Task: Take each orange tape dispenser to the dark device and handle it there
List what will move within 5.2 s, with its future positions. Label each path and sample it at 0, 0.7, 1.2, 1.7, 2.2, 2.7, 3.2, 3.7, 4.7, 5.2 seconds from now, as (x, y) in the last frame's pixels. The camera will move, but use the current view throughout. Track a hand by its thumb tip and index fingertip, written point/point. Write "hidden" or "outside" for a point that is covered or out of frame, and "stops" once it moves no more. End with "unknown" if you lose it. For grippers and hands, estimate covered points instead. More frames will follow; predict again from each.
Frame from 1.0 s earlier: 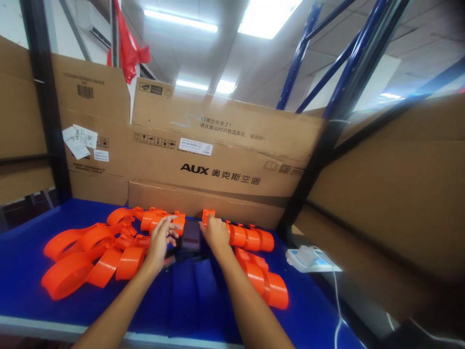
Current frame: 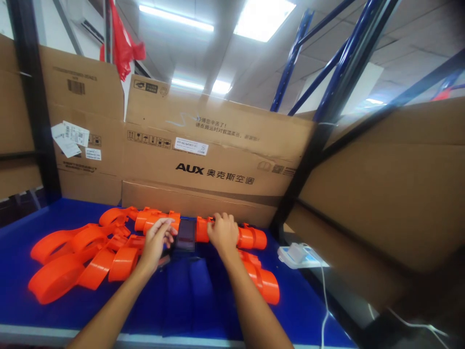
orange tape dispenser: (219, 229) (217, 229) (221, 215) (186, 237) (185, 249) (183, 252) (181, 255) (189, 265) (183, 269) (162, 254)
left hand: (170, 221)/(173, 221) (171, 221)/(174, 221) (177, 224)/(180, 224) (172, 221)/(183, 220) (178, 227)/(177, 220) unknown
right hand: (212, 222)/(215, 219) (224, 235)/(220, 221) (226, 226)/(223, 208) (188, 255)/(180, 225) (206, 224)/(199, 222) (212, 225)/(208, 222) (207, 231)/(206, 223) (198, 237)/(197, 244) (198, 239)/(197, 246) (207, 234)/(206, 225)

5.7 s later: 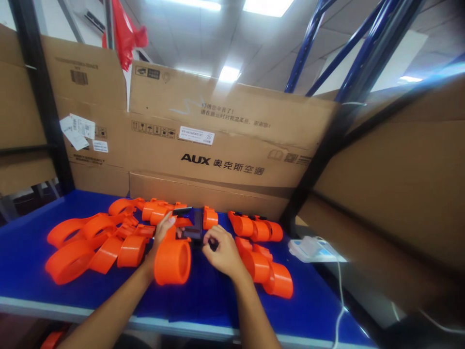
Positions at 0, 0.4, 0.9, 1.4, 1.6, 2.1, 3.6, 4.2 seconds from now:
orange tape dispenser: (173, 255) (187, 263) (192, 271) (191, 268) (189, 265) (191, 268) (179, 272) (180, 267)
left hand: (176, 217)/(180, 223) (189, 225)/(189, 224) (198, 228)/(197, 229) (196, 225)/(196, 226) (194, 222)/(195, 222) (198, 227)/(197, 227) (192, 223)/(195, 227) (190, 222)/(192, 225)
right hand: (208, 245)/(205, 245) (201, 235)/(204, 215) (205, 234)/(203, 220) (203, 235)/(200, 219) (205, 237)/(200, 219) (205, 237)/(199, 221) (225, 226)/(219, 229) (224, 231)/(219, 235)

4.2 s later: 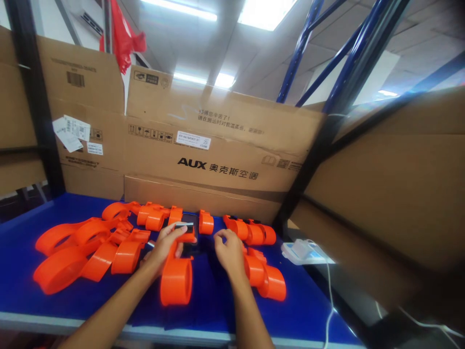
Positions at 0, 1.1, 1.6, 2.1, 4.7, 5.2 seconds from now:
orange tape dispenser: (177, 272) (151, 255) (158, 259) (172, 270) (178, 231) (225, 224)
left hand: (187, 227)/(188, 229) (155, 213)/(164, 228) (162, 213)/(174, 220) (178, 219)/(185, 226) (164, 213)/(159, 206) (173, 216)/(177, 217)
right hand: (220, 235)/(215, 239) (200, 242)/(199, 241) (198, 239)/(194, 243) (200, 232)/(196, 224) (179, 247)/(183, 218) (224, 217)/(232, 215)

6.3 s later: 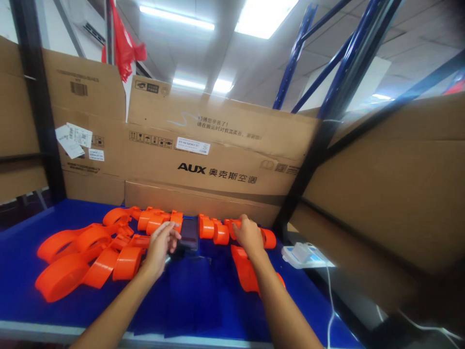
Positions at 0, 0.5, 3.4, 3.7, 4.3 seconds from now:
orange tape dispenser: (235, 229) (232, 208) (171, 261) (184, 268) (186, 277)
left hand: (174, 223)/(177, 225) (180, 227)/(183, 225) (176, 225)/(177, 228) (186, 230)/(183, 233) (191, 235)/(191, 239)
right hand: (235, 222)/(240, 221) (235, 207)/(242, 208) (194, 231)/(192, 218) (197, 238)/(197, 223) (198, 242)/(197, 231)

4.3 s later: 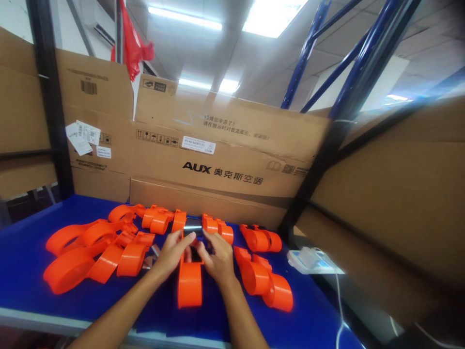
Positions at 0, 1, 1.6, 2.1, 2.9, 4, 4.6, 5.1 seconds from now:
orange tape dispenser: (190, 276) (190, 274) (187, 275) (189, 280) (178, 270) (162, 260) (162, 260) (176, 275)
left hand: (195, 234)/(195, 239) (195, 233)/(194, 231) (195, 235)/(195, 231) (197, 237)/(196, 234) (185, 227)/(187, 227) (171, 217)/(173, 227) (169, 216)/(170, 227) (187, 227)/(189, 225)
right hand: (202, 241)/(201, 230) (203, 245)/(198, 229) (202, 245)/(198, 231) (203, 243)/(200, 235) (220, 239)/(217, 242) (213, 236)/(212, 230) (197, 252)/(194, 246) (208, 236)/(204, 228)

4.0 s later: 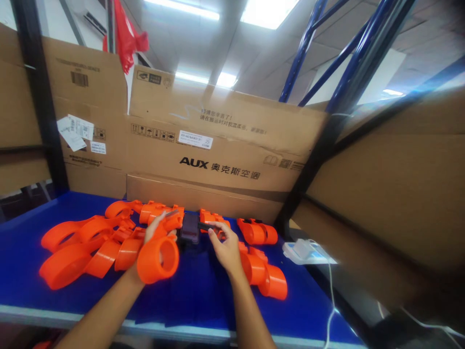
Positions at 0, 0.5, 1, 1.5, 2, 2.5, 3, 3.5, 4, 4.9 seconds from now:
orange tape dispenser: (159, 254) (159, 254) (173, 269) (175, 274) (177, 279) (190, 273) (188, 271) (175, 263) (141, 245) hidden
thin metal blade: hidden hidden (190, 223) (192, 227) (194, 231) (197, 227) (198, 226) (205, 225) (200, 231) hidden
left hand: (168, 212)/(171, 222) (166, 211)/(167, 222) (184, 222)/(187, 220) unknown
right hand: (210, 230)/(209, 224) (195, 245)/(191, 240) (205, 230)/(201, 222) (207, 229)/(203, 222) (201, 234)/(199, 232) (205, 229)/(204, 229) (207, 227)/(205, 228) (211, 227)/(210, 229) (206, 230)/(206, 234) (191, 232)/(187, 220)

